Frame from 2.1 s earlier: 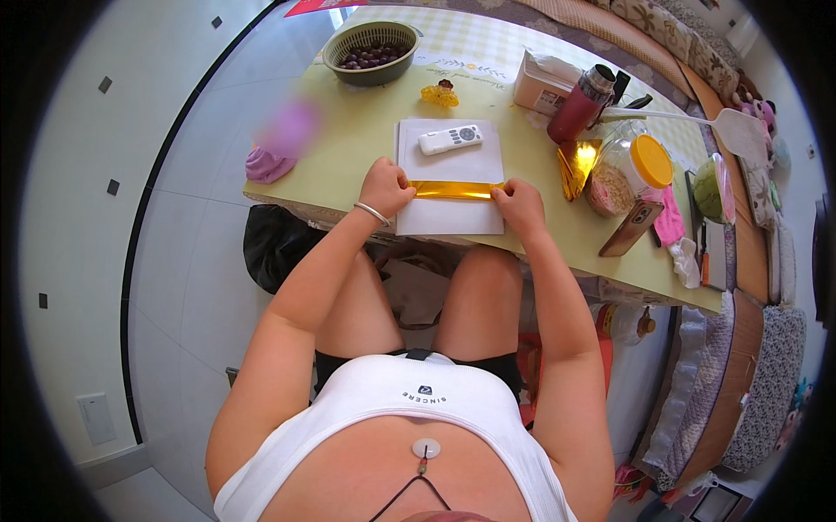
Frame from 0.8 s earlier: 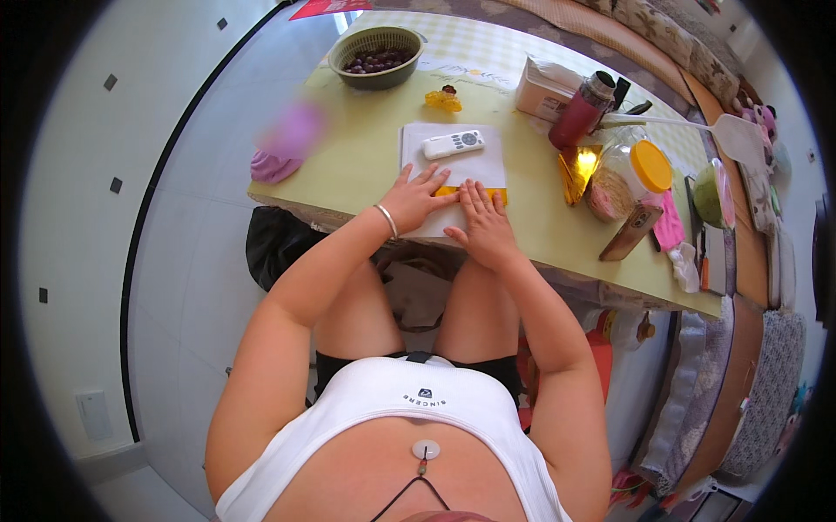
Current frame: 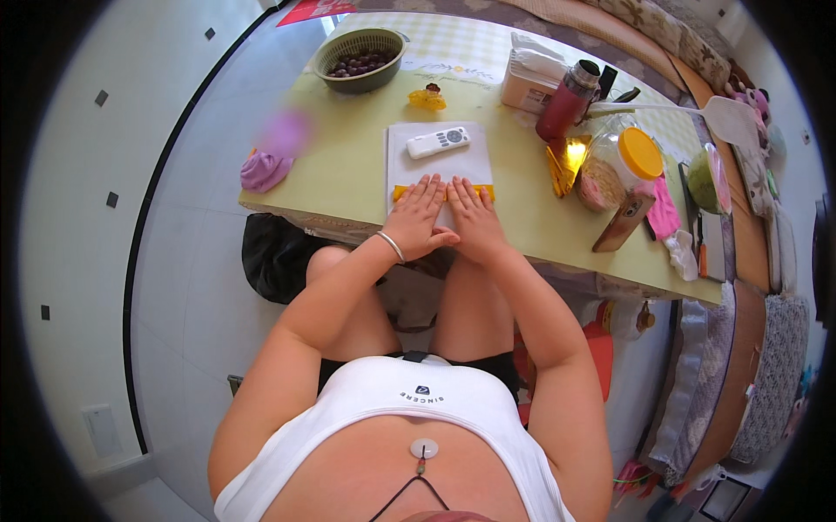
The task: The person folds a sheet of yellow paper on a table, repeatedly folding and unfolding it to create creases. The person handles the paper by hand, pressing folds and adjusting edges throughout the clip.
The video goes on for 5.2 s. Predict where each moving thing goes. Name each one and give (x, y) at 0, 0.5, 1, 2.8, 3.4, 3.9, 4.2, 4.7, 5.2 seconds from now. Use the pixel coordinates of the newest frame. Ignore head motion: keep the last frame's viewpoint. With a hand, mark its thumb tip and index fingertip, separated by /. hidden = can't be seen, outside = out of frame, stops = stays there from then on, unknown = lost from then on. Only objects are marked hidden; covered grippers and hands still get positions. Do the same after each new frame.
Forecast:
left hand: (456, 238)/(441, 183) (427, 231)/(415, 186) (441, 199)/(433, 191) (413, 219)/(411, 216) (439, 212)/(437, 190) (447, 242)/(444, 196) (448, 246)/(449, 199) (439, 253)/(450, 201) (422, 244)/(418, 187)
right hand: (438, 228)/(452, 184) (480, 209)/(484, 185) (471, 197)/(474, 193) (461, 220)/(464, 217) (478, 205)/(489, 205) (484, 198)/(494, 205) (482, 200)/(496, 194) (432, 250)/(456, 201) (454, 254)/(463, 209)

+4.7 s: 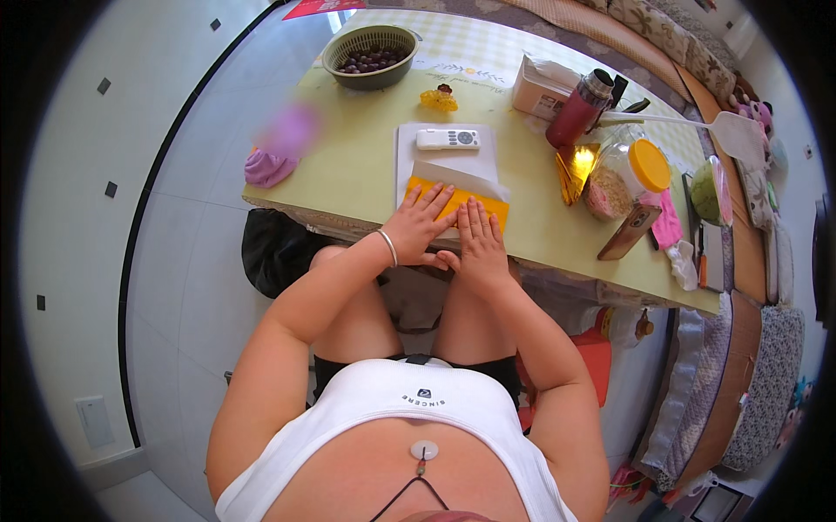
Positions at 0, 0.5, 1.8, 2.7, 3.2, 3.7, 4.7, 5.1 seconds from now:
gold foil paper sheet: (461, 198) (456, 204) (433, 186) (440, 186) (433, 177) (435, 189) (436, 197) (434, 197)
left hand: (444, 256)/(458, 204) (428, 247)/(427, 189) (453, 229)/(447, 221) (447, 206)/(436, 209) (446, 200)/(435, 205) (426, 209)/(418, 209) (398, 218)/(412, 206) (391, 215)/(401, 204)
right hand: (438, 253)/(463, 204) (459, 257)/(471, 212) (466, 228)/(468, 221) (471, 204)/(484, 205) (444, 238)/(455, 196) (442, 254)/(443, 204) (462, 242)/(447, 221) (463, 242)/(446, 222)

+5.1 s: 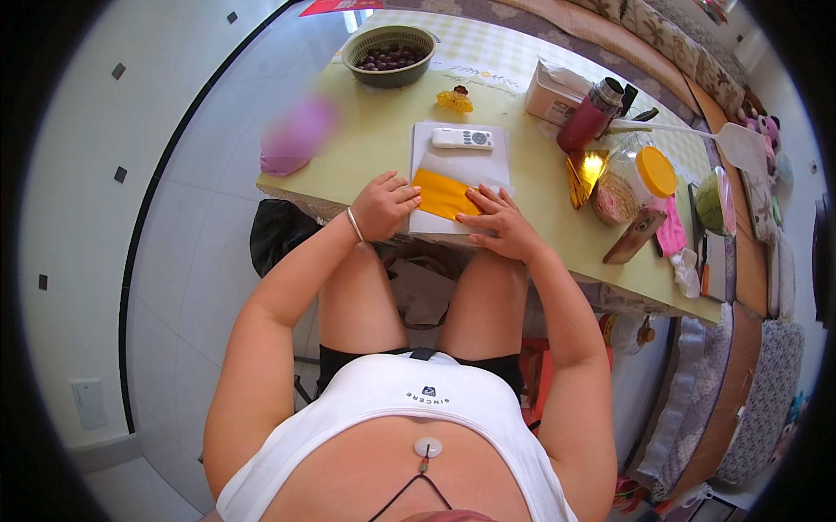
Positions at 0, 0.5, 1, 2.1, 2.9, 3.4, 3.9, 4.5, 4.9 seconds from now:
left hand: (405, 209)/(416, 199) (410, 207)/(416, 203) (423, 192)/(431, 172) (433, 177)/(438, 151) (436, 231)/(432, 188) (433, 198)/(431, 189) (418, 182)/(413, 179) (424, 176)/(424, 142) (439, 181)/(451, 167)
right hand: (474, 239)/(459, 218) (460, 218)/(461, 209) (446, 205)/(452, 202) (448, 200)/(448, 183) (447, 203)/(449, 183) (445, 207)/(449, 182) (446, 206)/(449, 183) (468, 195)/(468, 166) (481, 181)/(471, 157)

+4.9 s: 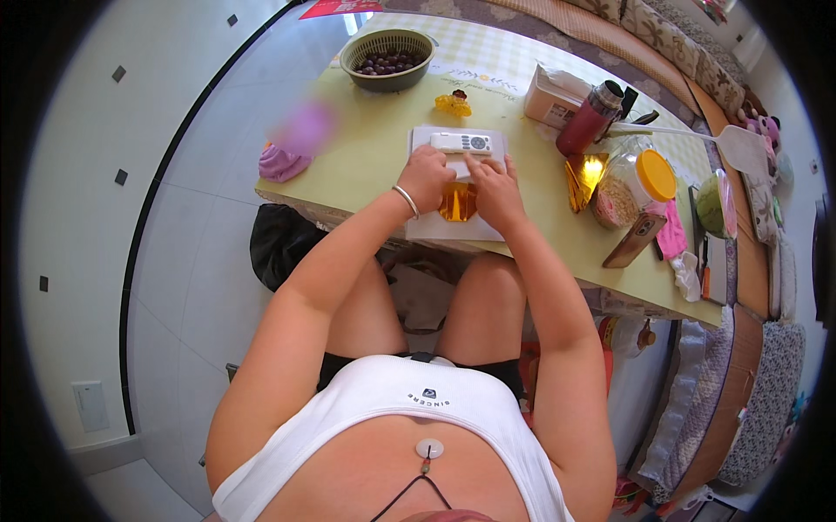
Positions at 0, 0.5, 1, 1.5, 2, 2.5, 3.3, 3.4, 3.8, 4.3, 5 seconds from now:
gold foil paper sheet: (456, 201) (456, 205) (452, 229) (451, 208) (445, 210) (443, 219) (485, 175) (504, 157) (578, 167) (584, 169) (588, 173)
left hand: (438, 187)/(450, 172) (441, 222)/(443, 186) (419, 251)/(424, 208) (404, 218)/(402, 212) (398, 214)/(397, 206) (399, 218)/(400, 212) (435, 188)/(434, 186) (455, 174)/(453, 171) (555, 177)/(553, 177) (574, 183)/(568, 191) (432, 237)/(435, 217)
right hand: (481, 187)/(470, 162) (467, 223)/(474, 188) (487, 244)/(486, 219) (500, 228)/(504, 222) (496, 225)/(496, 218) (485, 232)/(484, 233) (532, 213)/(531, 217) (540, 219)/(542, 221) (533, 226)/(536, 230) (533, 228)/(537, 230) (530, 228)/(533, 218)

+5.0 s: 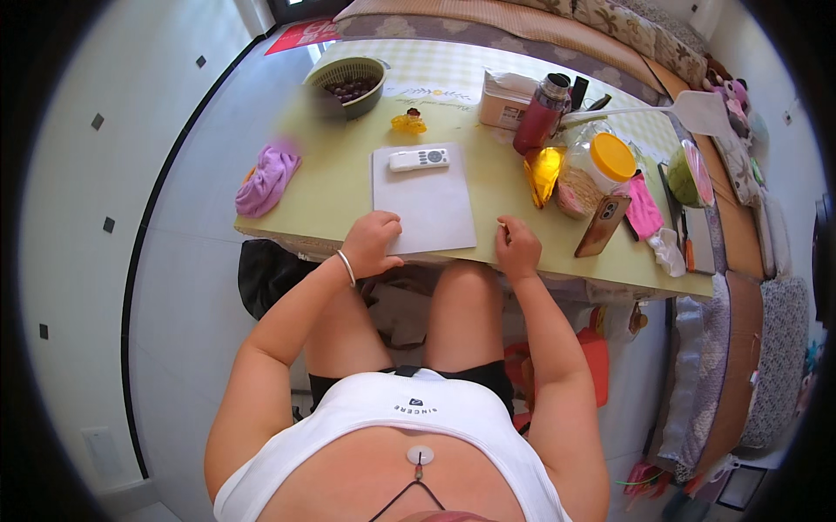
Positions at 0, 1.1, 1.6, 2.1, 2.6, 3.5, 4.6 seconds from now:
gold foil paper sheet: (423, 200) (413, 195) (408, 193) (415, 215) (414, 203) stops
left hand: (401, 252)/(401, 233) (396, 249)/(394, 241) (390, 241)/(388, 236) (394, 223)/(386, 221) (389, 200)/(385, 207) (387, 212)/(373, 191) (388, 209)/(386, 186)
right hand: (497, 230)/(498, 220) (488, 220)/(488, 197) (471, 229)/(467, 216) (470, 212)/(470, 216) (463, 213)/(468, 214) (467, 210)/(475, 217) (467, 211)/(475, 216)

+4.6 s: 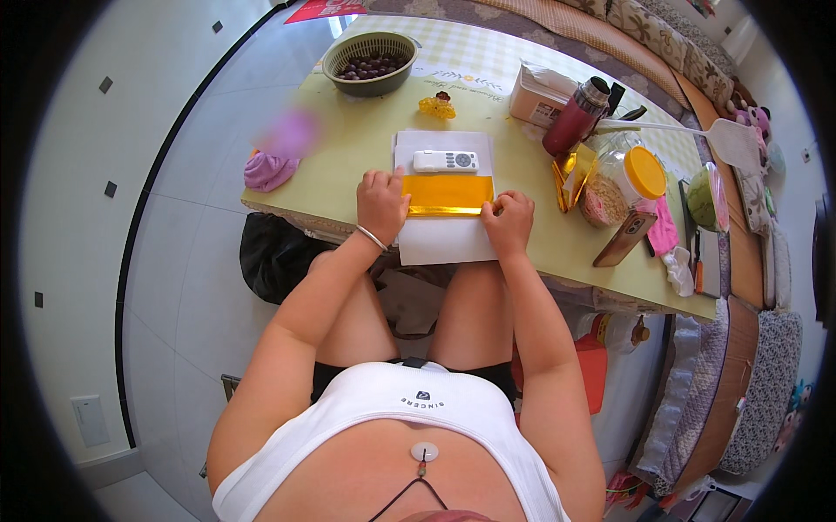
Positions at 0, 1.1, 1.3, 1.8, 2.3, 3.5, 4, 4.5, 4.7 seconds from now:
gold foil paper sheet: (447, 194) (443, 195) (441, 196) (445, 194) (442, 195) (445, 213) (447, 217) stops
left hand: (407, 195)/(407, 171) (417, 261)/(406, 202) (406, 238)/(389, 196) (404, 197)/(398, 176) (397, 189)/(397, 178) (400, 209)/(390, 209) (402, 216)/(391, 215) (409, 215)/(442, 204) (409, 223)/(445, 218)
right hand: (488, 205)/(496, 211) (473, 244)/(487, 207) (473, 240)/(486, 206) (484, 197)/(493, 180) (487, 191)/(492, 179) (491, 211)/(496, 221) (491, 217)/(498, 224) (489, 218)/(500, 218) (478, 217)/(488, 199)

